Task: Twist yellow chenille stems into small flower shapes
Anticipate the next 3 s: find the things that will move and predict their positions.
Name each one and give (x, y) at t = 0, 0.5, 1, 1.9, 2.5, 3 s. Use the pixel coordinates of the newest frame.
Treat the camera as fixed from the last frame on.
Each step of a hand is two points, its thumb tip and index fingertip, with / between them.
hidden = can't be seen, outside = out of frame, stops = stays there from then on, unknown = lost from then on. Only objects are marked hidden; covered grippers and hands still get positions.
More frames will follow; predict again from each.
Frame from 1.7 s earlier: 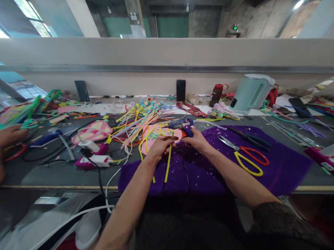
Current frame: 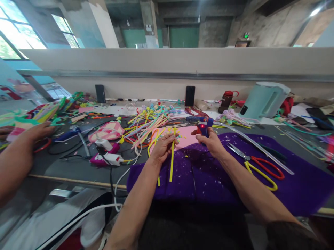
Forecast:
blue hot glue gun: (202, 124) (198, 129) (199, 130) (197, 132) stops
yellow chenille stem: (172, 155) (168, 154) (164, 151) (170, 152) stops
right hand: (198, 137)/(196, 133) (194, 139)/(191, 137) (195, 138)/(191, 139) (193, 141)/(192, 143) (192, 142)/(194, 146) (192, 141)/(195, 147)

